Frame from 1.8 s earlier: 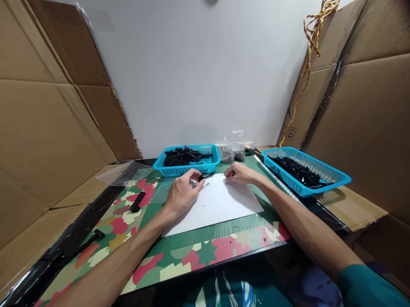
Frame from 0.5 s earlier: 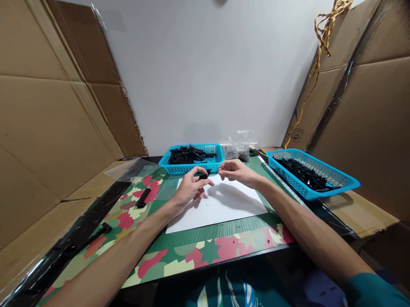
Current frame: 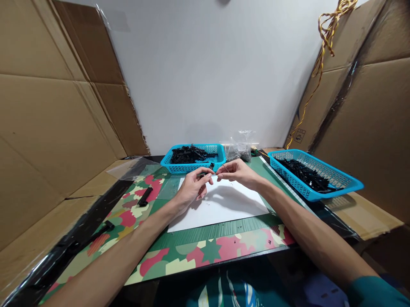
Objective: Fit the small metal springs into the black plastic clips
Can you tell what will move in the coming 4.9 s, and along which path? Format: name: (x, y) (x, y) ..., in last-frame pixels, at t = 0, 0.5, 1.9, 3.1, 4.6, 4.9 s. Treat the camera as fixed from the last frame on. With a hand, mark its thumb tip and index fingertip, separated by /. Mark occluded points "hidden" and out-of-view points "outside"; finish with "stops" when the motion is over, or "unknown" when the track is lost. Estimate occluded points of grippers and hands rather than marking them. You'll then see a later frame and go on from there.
black plastic clip: (208, 171) (209, 170) (215, 189) (207, 175) hidden hidden
left hand: (215, 173)/(213, 175) (217, 175)/(215, 180) (216, 178)/(211, 185) (211, 179)/(207, 179) (206, 183)/(208, 186) (202, 179)/(207, 176)
right hand: (217, 176)/(216, 177) (216, 174)/(216, 176) (223, 175)/(227, 180) (221, 187)/(224, 190) (281, 150)/(278, 149) (279, 154)/(280, 153)

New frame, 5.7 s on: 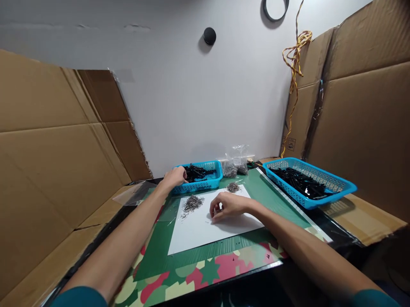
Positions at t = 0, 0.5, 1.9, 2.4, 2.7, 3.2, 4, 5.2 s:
black plastic clip: hidden (194, 180) (190, 196) (193, 190) (200, 193) (203, 194) (204, 194) (213, 205)
left hand: (188, 183)/(185, 180) (187, 182)/(185, 180) (199, 184)/(194, 187) (203, 189)/(198, 193) (208, 194)/(204, 197) (215, 194)/(210, 199) (214, 195)/(211, 199) (218, 207)/(218, 207)
right hand: (213, 222)/(213, 218) (216, 219)/(213, 219) (215, 215)/(217, 216) (217, 213)/(216, 213) (219, 209)/(218, 211) (210, 194)/(214, 196) (209, 193)/(213, 195) (223, 201)/(225, 203)

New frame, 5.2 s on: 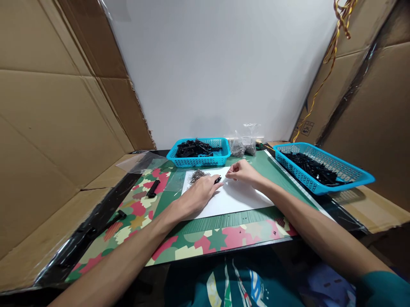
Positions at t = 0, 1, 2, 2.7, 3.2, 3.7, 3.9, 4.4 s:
black plastic clip: (217, 180) (220, 179) (220, 180) (221, 180) (221, 179) (211, 172) stops
left hand: (223, 182)/(222, 182) (225, 182)/(225, 185) (224, 183)/(225, 183) (224, 184)/(227, 181) (224, 184)/(226, 181) (215, 175)/(216, 170) (213, 173)/(217, 169) (214, 178)/(219, 181)
right hand: (228, 177)/(230, 180) (225, 175)/(225, 178) (231, 169)/(230, 176) (222, 161)/(226, 166) (220, 168)/(226, 168) (227, 169)/(225, 173) (224, 176)/(223, 177) (225, 177)/(225, 181)

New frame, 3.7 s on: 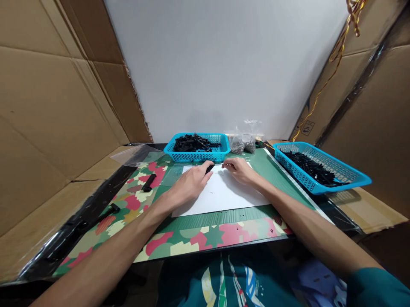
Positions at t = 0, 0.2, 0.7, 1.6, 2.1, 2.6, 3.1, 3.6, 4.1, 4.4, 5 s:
black plastic clip: (209, 168) (208, 168) (209, 170) (213, 167) (212, 165) (211, 169) (218, 174) stops
left hand: (213, 171)/(214, 166) (211, 170)/(215, 165) (212, 174)/(217, 177) (218, 169)/(217, 175) (216, 165)/(213, 172) (216, 170)/(216, 169) (221, 177)/(224, 172) (222, 178)/(224, 178) stops
right hand: (225, 166)/(223, 170) (222, 173)/(221, 174) (223, 174)/(223, 177) (218, 168)/(220, 171) (219, 166)/(217, 165) (222, 164)/(220, 167) (226, 170)/(228, 172) (225, 174)/(226, 176) (225, 174)/(225, 176) (224, 174)/(225, 177) (227, 168)/(226, 173)

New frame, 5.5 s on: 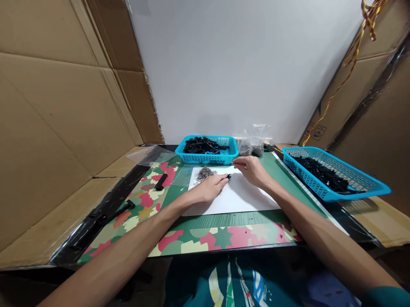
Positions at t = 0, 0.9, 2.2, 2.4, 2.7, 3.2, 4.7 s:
right hand: (235, 164)/(231, 166) (232, 165)/(235, 158) (229, 167)/(233, 161) (230, 168)/(232, 162) (230, 168)/(234, 164) stops

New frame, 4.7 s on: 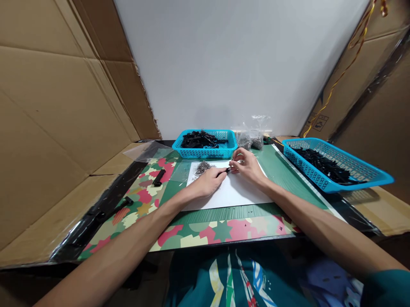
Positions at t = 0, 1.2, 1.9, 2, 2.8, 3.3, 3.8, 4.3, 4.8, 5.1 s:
right hand: (228, 161)/(234, 159) (230, 167)/(230, 171) (232, 169)/(231, 173) (232, 169)/(231, 173) (233, 159)/(231, 166) (228, 158)/(232, 157) (224, 160)/(231, 158) (229, 162)/(233, 161) (228, 163)/(232, 161) (230, 159)/(232, 156)

